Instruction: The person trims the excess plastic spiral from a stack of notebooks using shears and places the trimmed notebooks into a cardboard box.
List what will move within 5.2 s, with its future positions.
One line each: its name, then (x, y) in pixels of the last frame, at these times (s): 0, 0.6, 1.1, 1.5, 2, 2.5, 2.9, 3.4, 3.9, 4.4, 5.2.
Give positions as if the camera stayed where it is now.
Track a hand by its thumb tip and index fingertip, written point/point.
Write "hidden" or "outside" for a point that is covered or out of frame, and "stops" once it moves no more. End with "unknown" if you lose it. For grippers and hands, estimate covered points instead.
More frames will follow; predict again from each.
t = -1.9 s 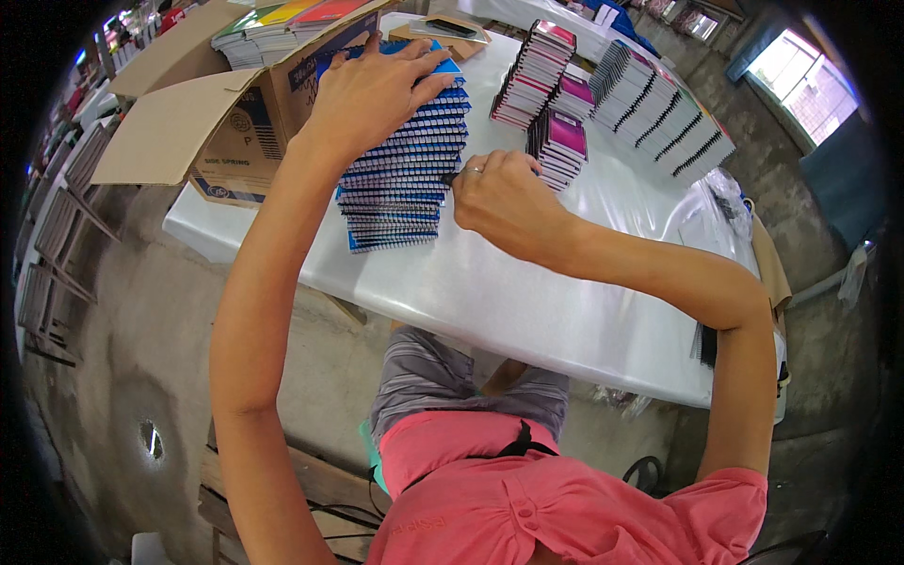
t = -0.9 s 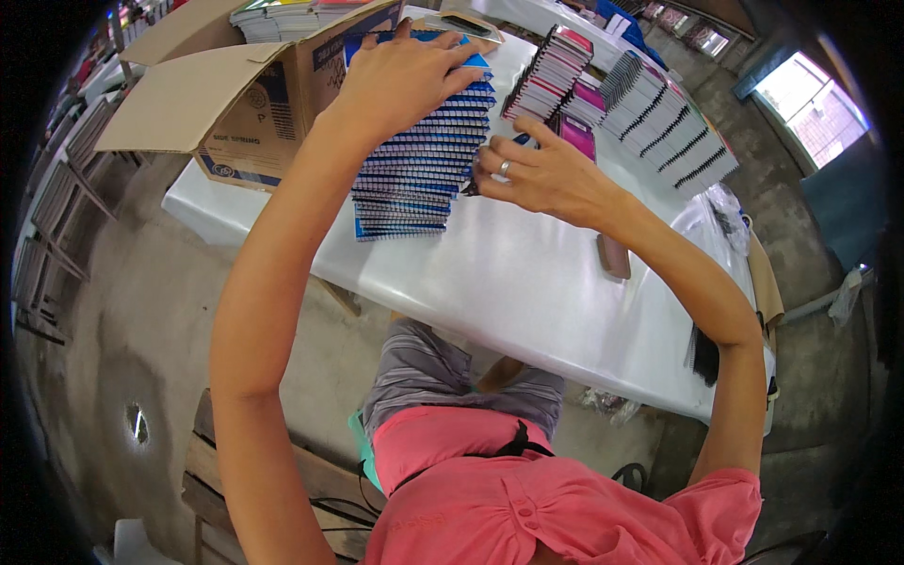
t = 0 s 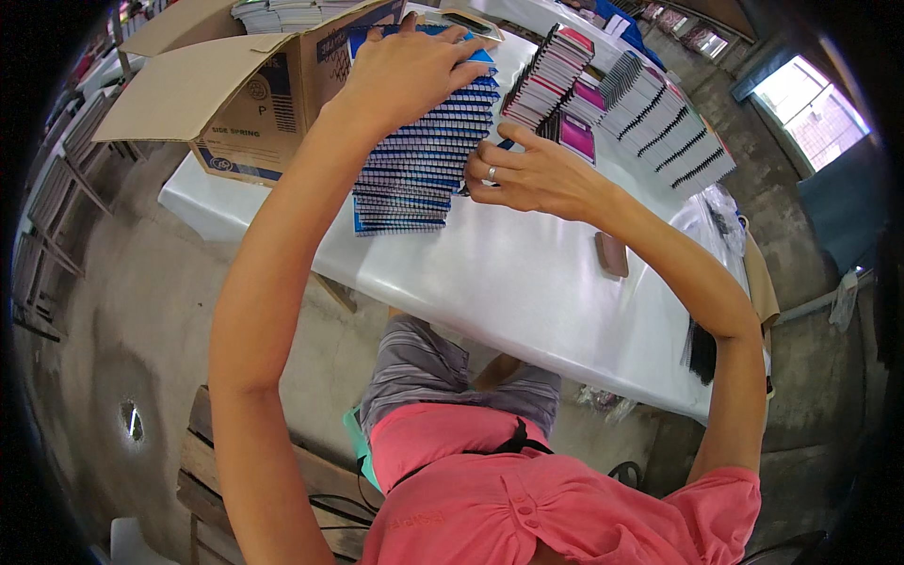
blue-handled shears: (470, 184) (472, 182) (478, 187) (481, 190) (493, 194) (488, 161) (487, 162) (485, 163) (483, 164) (492, 162) (454, 197)
left hand: (481, 72)/(477, 35) (483, 77)/(481, 39) (478, 73)/(475, 36) (483, 79)/(485, 38) (437, 193)/(470, 134) (436, 198)/(461, 135) (433, 199)/(447, 138) (435, 195)/(438, 127) stops
right hand: (504, 183)/(482, 181) (497, 194)/(482, 191) (506, 185)/(484, 154) (511, 185)/(497, 175) (521, 195)/(506, 176) (501, 178)/(487, 169) (484, 176)/(482, 170) (496, 193)/(499, 189) (494, 185)/(480, 187) (499, 179)/(483, 178) (494, 214)/(493, 205)

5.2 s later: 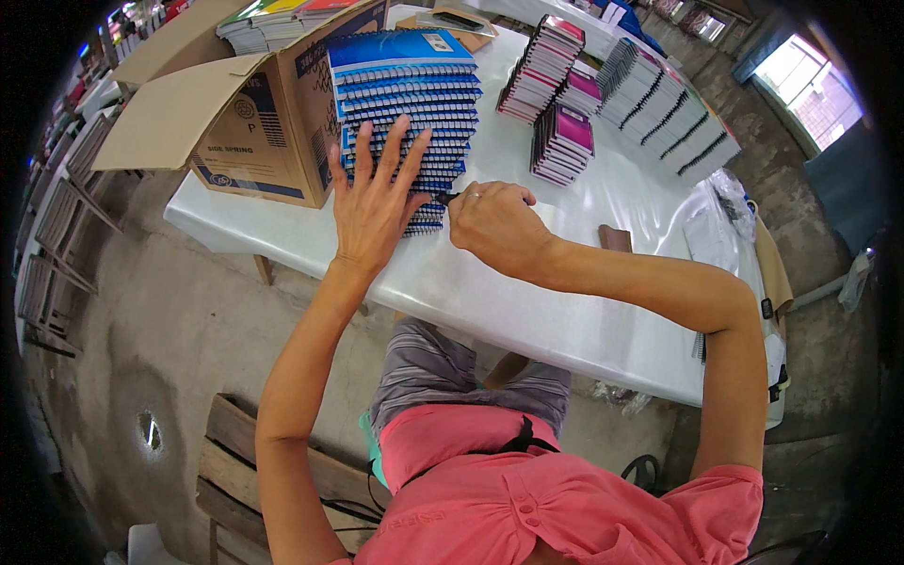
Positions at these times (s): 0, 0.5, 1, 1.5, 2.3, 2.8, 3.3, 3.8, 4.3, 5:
blue-handled shears: (448, 199) (473, 185) (447, 201) (466, 191) (461, 203) (467, 187) (455, 201) (466, 196) (471, 186) (459, 210)
left hand: (426, 199)/(428, 135) (424, 205)/(431, 144) (418, 206)/(426, 143) (424, 210)/(431, 146) (427, 216)/(435, 150) (425, 217)/(434, 148) (426, 217)/(436, 148) (424, 218)/(441, 158) unknown
right hand: (489, 214)/(488, 205) (487, 196)/(472, 196) (483, 221)/(489, 214) (490, 195)/(475, 192) (489, 205)/(483, 190) (482, 199)/(463, 199) (477, 211)/(470, 207) (493, 202)/(467, 197) (484, 194)/(469, 200) (479, 224)/(485, 203)

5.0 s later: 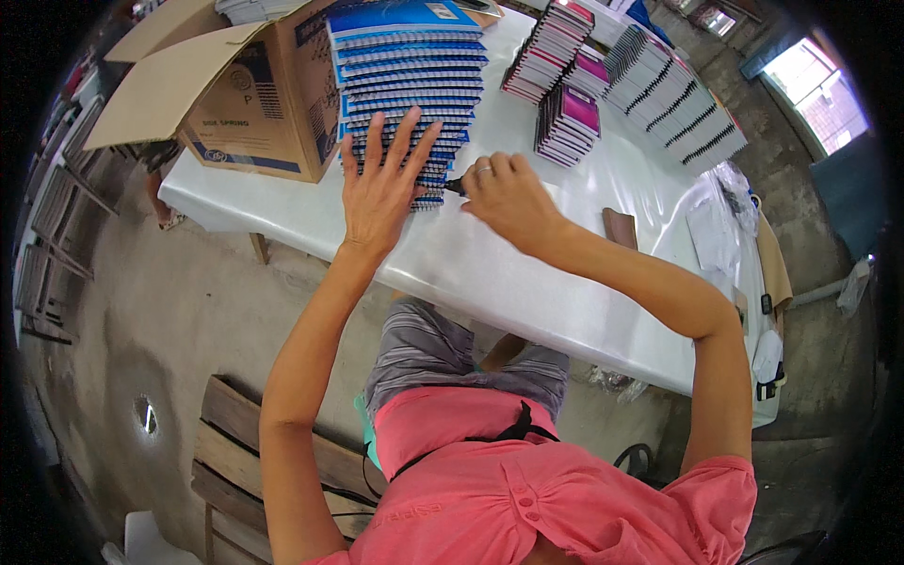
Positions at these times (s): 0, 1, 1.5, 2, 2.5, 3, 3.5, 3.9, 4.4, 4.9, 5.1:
blue-handled shears: (458, 185) (451, 254) (467, 267) (476, 260) (464, 259) (454, 221) (448, 212) (438, 206) (451, 229) (457, 213) (465, 197)
left hand: (419, 192)/(434, 129) (453, 228)/(460, 219) (451, 247)/(478, 236) (463, 246)/(467, 224) (459, 249)/(461, 231) (373, 230)/(347, 201) (381, 199)/(332, 158) (375, 191)/(361, 171) (375, 190)/(355, 163) (385, 190)/(348, 155) (393, 193)/(331, 150)
right hand: (478, 200)/(485, 179) (443, 282)/(462, 246) (476, 262)/(454, 278) (490, 252)/(459, 266) (461, 301)/(461, 256) (437, 250)/(476, 221) (430, 237)/(470, 218) (412, 225)/(454, 224) (435, 232)/(448, 245) (463, 230)/(479, 208) (489, 207)/(481, 185)

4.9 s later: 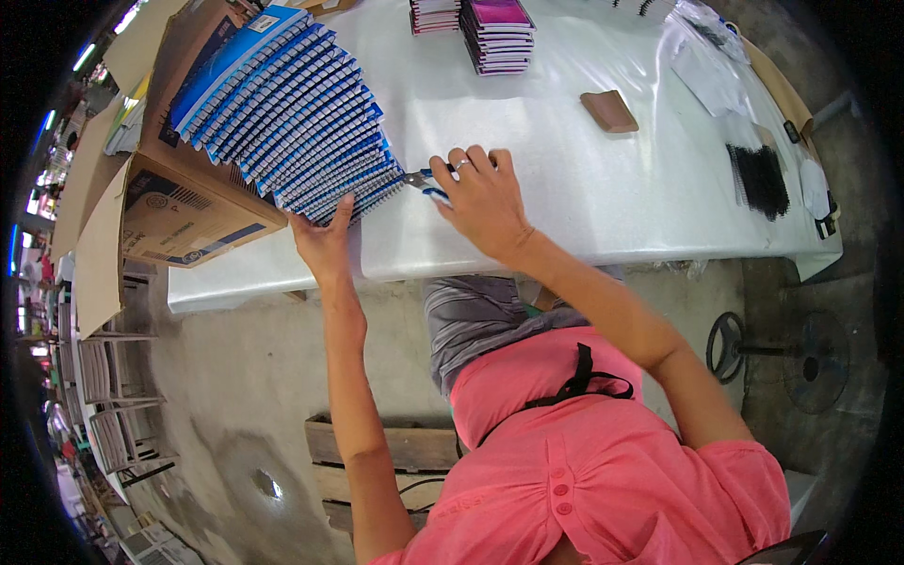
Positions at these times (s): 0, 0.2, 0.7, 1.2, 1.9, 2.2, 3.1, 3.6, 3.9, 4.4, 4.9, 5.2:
blue-handled shears: (428, 181) (425, 162) (425, 132) (421, 131) (417, 131) (414, 130) (414, 140) (412, 163) (416, 138) (417, 139) (417, 149) (413, 174)
left hand: (351, 195)/(302, 182) (361, 193)/(284, 188) unknown
right hand: (443, 193)/(447, 165) (456, 159)/(433, 143) (441, 145)/(407, 148) (425, 176)/(425, 165) (447, 144)/(409, 149) (438, 145)/(410, 150) (434, 149)/(416, 156) (448, 161)/(431, 154) (442, 147)/(417, 158) (439, 141)/(412, 157) (435, 153)/(415, 155) (466, 181)/(465, 168)

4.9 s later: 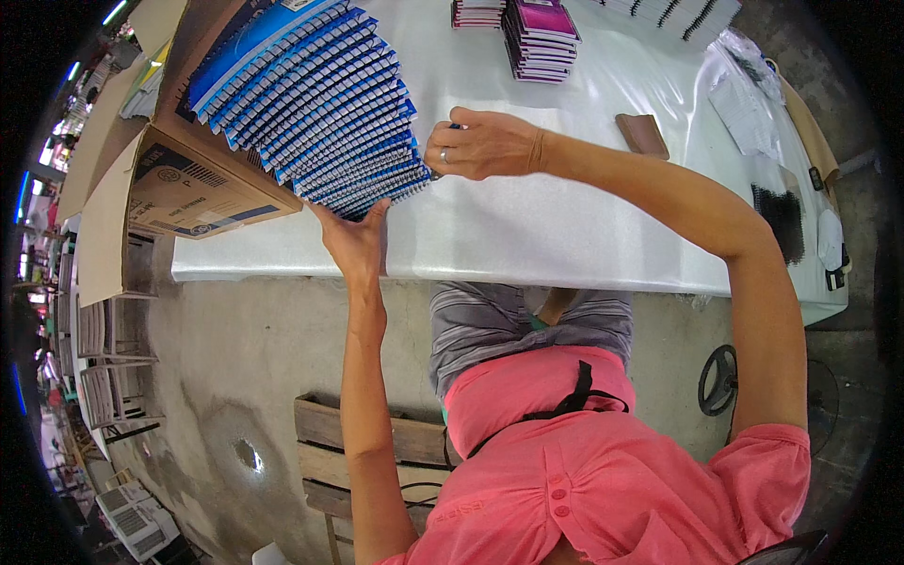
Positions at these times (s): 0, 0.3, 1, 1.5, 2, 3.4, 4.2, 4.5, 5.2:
stack of blue spiral notebooks: (312, 107) (312, 107) (312, 107) (312, 107) (312, 107) (319, 102) (320, 111) (334, 109) (363, 63)
blue-handled shears: (441, 155) (433, 180) (446, 158) (449, 157) (440, 159) (588, 155) stops
left hand: (389, 202)/(308, 186) (384, 203)/(301, 192) (391, 208)/(299, 208) (408, 199)/(315, 211) (407, 199)/(316, 210) (346, 224)/(357, 218) (314, 181)/(334, 173) (300, 157)/(324, 149) (268, 29)/(313, 34)
right hand: (457, 156)/(436, 156) (486, 189)/(486, 176) (450, 171)/(443, 178) (459, 170)/(449, 179) (446, 175)/(446, 184) (393, 64)/(380, 103) (420, 120)/(395, 168) (426, 166)/(404, 178) (420, 220)/(414, 132)

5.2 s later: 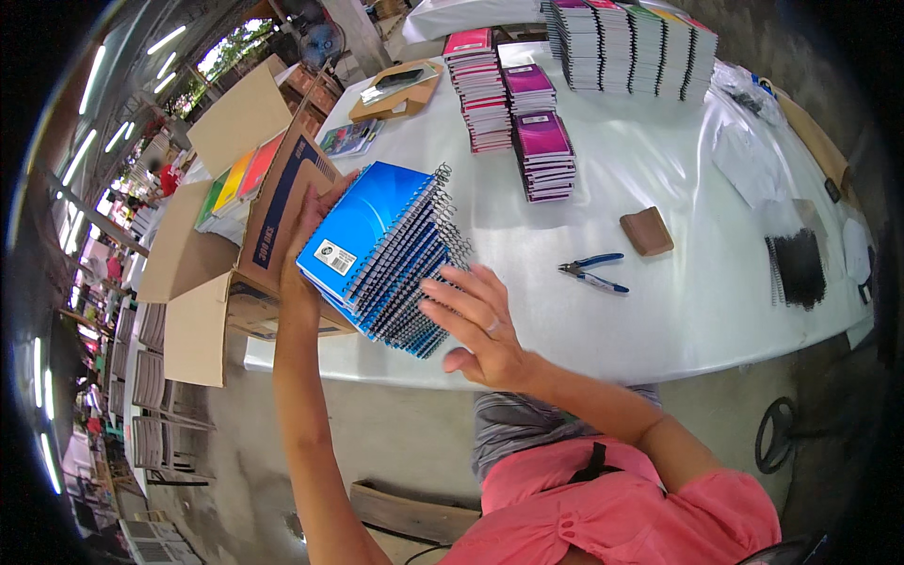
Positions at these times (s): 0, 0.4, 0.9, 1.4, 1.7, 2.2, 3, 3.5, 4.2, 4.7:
stack of blue spiral notebooks: (384, 257) (403, 255) (409, 257) (388, 251) stops
blue-handled shears: (589, 270) (589, 270) (589, 270) (584, 271) (565, 286) (545, 273) (437, 247) (448, 255) (445, 263) (444, 253)
left hand: (317, 187)/(355, 184) (312, 185)/(341, 186) (301, 193)/(340, 192) (320, 167)/(322, 134) (418, 237)/(410, 142) (423, 212)/(425, 170) (411, 195)/(477, 160) (417, 194)/(488, 160) (420, 194)/(490, 169) (424, 210)/(489, 188)
right hand: (437, 359)/(428, 298) (324, 325)/(305, 265) (318, 332)/(299, 279) (591, 288)/(598, 256) (570, 297)/(572, 272) (537, 284)/(533, 290) (449, 200)/(402, 274) (459, 210)/(406, 282) (460, 220)/(407, 288) (458, 225)/(420, 295)

